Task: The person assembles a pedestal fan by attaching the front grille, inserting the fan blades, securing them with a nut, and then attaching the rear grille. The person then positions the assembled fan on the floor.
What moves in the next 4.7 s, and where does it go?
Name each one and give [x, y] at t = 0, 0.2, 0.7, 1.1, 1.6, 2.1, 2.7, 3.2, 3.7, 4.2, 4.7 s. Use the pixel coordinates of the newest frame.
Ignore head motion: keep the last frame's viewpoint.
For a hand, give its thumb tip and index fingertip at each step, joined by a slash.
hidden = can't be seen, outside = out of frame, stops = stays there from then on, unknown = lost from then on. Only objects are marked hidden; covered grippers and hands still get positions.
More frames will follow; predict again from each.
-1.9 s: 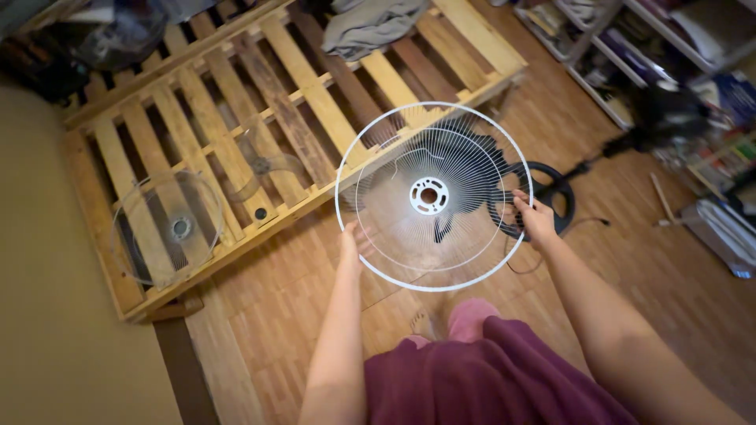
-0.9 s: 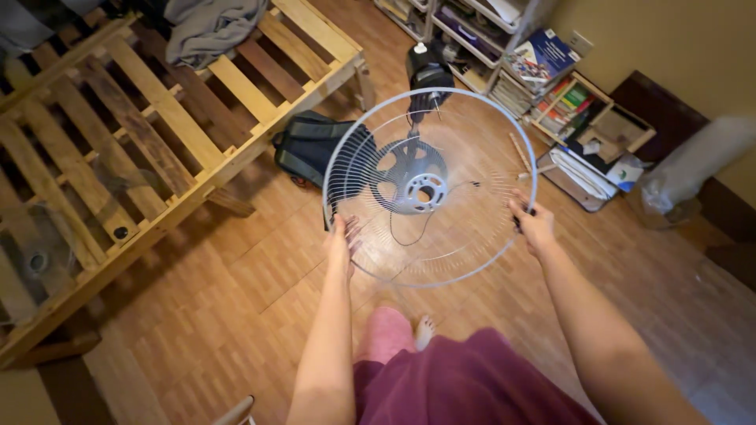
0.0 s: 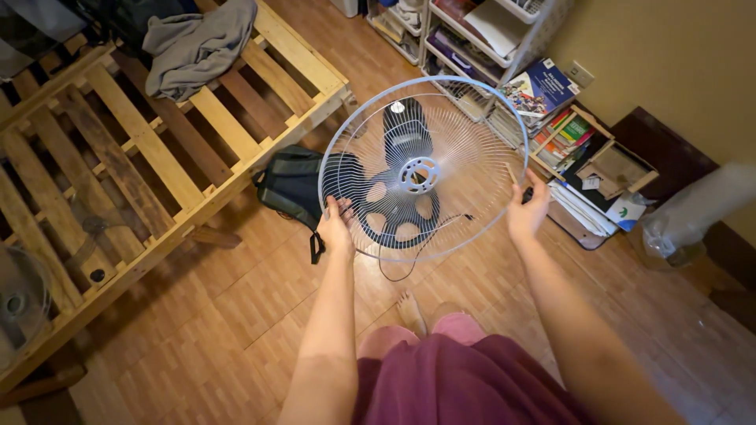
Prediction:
white wire fan grille with open hub: [422, 171] [425, 165] [432, 166] [431, 162] [422, 161] [421, 159] [428, 161] [419, 141] stops
black ring lock nut: [527, 195] [503, 186] [452, 179] [446, 183] [436, 184] [436, 179] [440, 187] [438, 164] [439, 148] [441, 132] [441, 148]
left hand: [330, 198]/[344, 200] [335, 190]/[347, 193] [337, 187]/[346, 187] [336, 181]/[344, 182] [326, 180]/[334, 183] [328, 179]/[337, 182] [340, 183]/[343, 180] [335, 161]/[340, 159] [387, 146]/[397, 150] [394, 137]/[408, 137] [399, 136]/[404, 139]
right hand: [515, 188]/[530, 173] [490, 179]/[495, 174] [430, 179]/[447, 181] [427, 175]/[437, 186] [417, 173]/[426, 183] [420, 166]/[426, 177] [428, 171]/[430, 178] [422, 143]/[428, 155] [422, 135]/[423, 147] [423, 125]/[426, 133] [438, 128]/[430, 136]

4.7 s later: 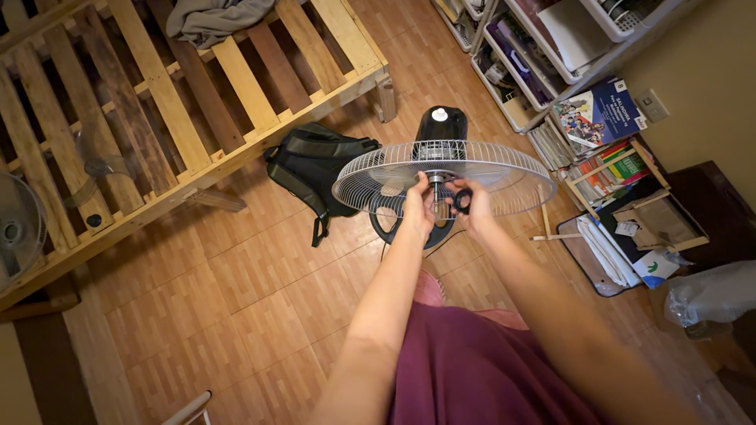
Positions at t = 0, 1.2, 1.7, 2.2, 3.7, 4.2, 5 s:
black ring lock nut: [463, 201] [442, 204] [445, 179] [440, 180] [431, 181] [432, 188] [420, 181]
right hand: [467, 179]/[456, 182] [425, 207]/[449, 195] [429, 181]/[460, 179] [424, 179]/[452, 181] [436, 179]/[438, 186] [423, 187]/[444, 186] [434, 180]/[422, 182]

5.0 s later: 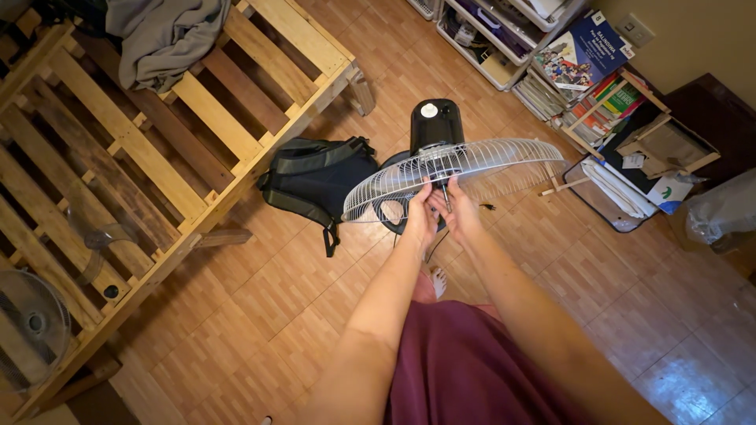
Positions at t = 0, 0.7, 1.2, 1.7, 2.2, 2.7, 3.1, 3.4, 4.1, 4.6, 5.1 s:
white wire fan grille with open hub: [450, 172] [460, 167] [463, 167] [464, 166] [464, 166] [462, 166] [463, 163] [462, 164] [463, 163] [463, 166] [466, 169]
black ring lock nut: [441, 182] [453, 177] [454, 178] [455, 176] [456, 175] [455, 175] [453, 172] [452, 171] [453, 174] stops
left hand: [428, 182]/[434, 185] [436, 174]/[445, 174] stops
right hand: [455, 178]/[441, 183] [462, 190]/[468, 174] [445, 185]/[461, 175] [447, 182]/[466, 175] [445, 183]/[469, 174] [448, 180]/[468, 174] [453, 177]/[466, 174] [469, 168]/[468, 173] [442, 183]/[466, 170] [450, 178]/[463, 172] [448, 186]/[467, 173]

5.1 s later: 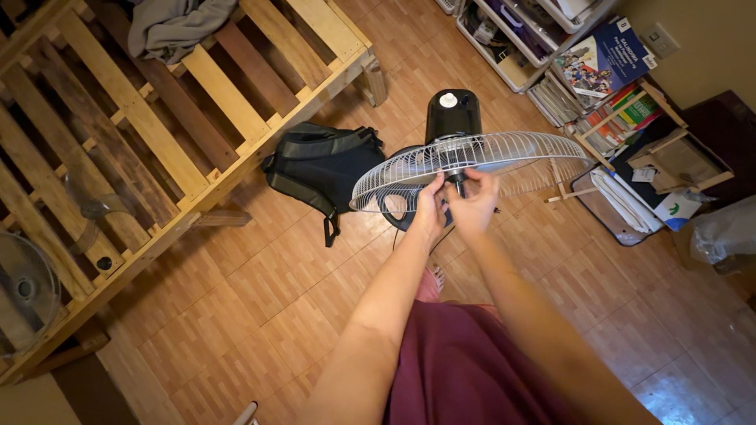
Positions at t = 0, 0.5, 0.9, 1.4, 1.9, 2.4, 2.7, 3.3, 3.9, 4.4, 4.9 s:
right hand: [447, 183]/[467, 171] [445, 178]/[468, 171] [458, 174]/[467, 172] [443, 179]/[461, 173] [477, 167]/[472, 172] [469, 189]/[467, 174] [471, 204]/[467, 175] [467, 209]/[463, 182] [446, 175]/[467, 173] [464, 186]/[457, 182] [464, 182]/[461, 181]

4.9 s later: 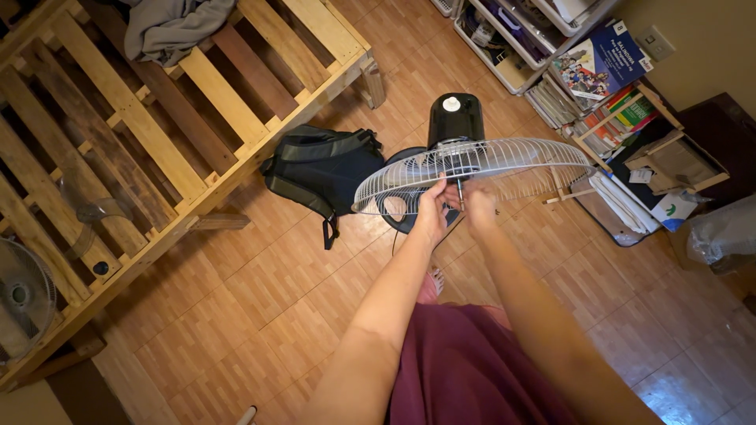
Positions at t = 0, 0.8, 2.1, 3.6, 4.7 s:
left hand: [442, 179]/[453, 185] [443, 175]/[456, 185] [443, 173]/[451, 181] [333, 256]/[355, 243] [29, 383]/[54, 355]
right hand: [467, 183]/[463, 182] [470, 170]/[470, 176] [475, 168]/[456, 176] [383, 239]/[358, 248] [46, 338]/[42, 343]

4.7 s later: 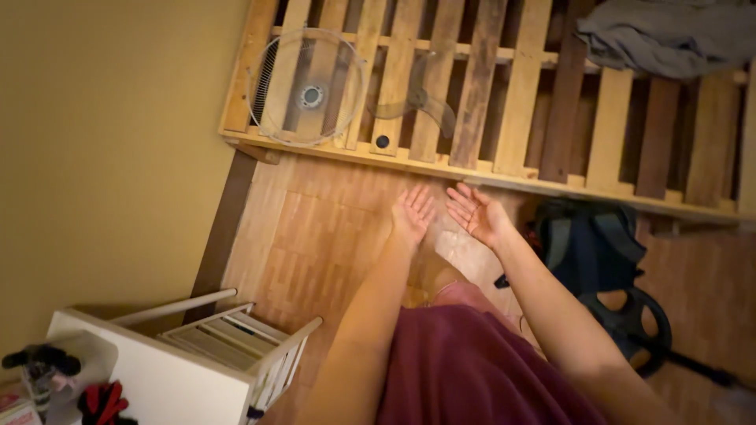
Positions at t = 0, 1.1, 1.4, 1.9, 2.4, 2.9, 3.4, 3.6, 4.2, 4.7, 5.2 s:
round black blade cap: [383, 142] [394, 177] [399, 175] [478, 136] [482, 136] [468, 148] [473, 148] [487, 146] [557, 222] [631, 339] outside
clear three-blade fan propeller: [417, 98] [417, 98] [417, 98] [417, 98] [417, 98] [431, 143] [435, 145] [446, 130] [509, 184] [589, 280] [663, 385]
left hand: [406, 191]/[420, 185] [384, 170]/[385, 167] [386, 168]/[385, 164] [418, 151]/[421, 147] [424, 148]/[424, 142] [424, 121]/[416, 121] [427, 123]/[415, 116] [431, 110]/[429, 109] [496, 186]/[502, 175] [597, 317]/[598, 296] outside
right hand: [476, 191]/[458, 186] [383, 154]/[380, 143] [386, 153]/[387, 145] [467, 109]/[468, 94] [474, 111]/[473, 97] [461, 121]/[455, 111] [469, 122]/[462, 112] [483, 121]/[476, 108] [569, 232]/[566, 209] [680, 401]/[671, 366] outside

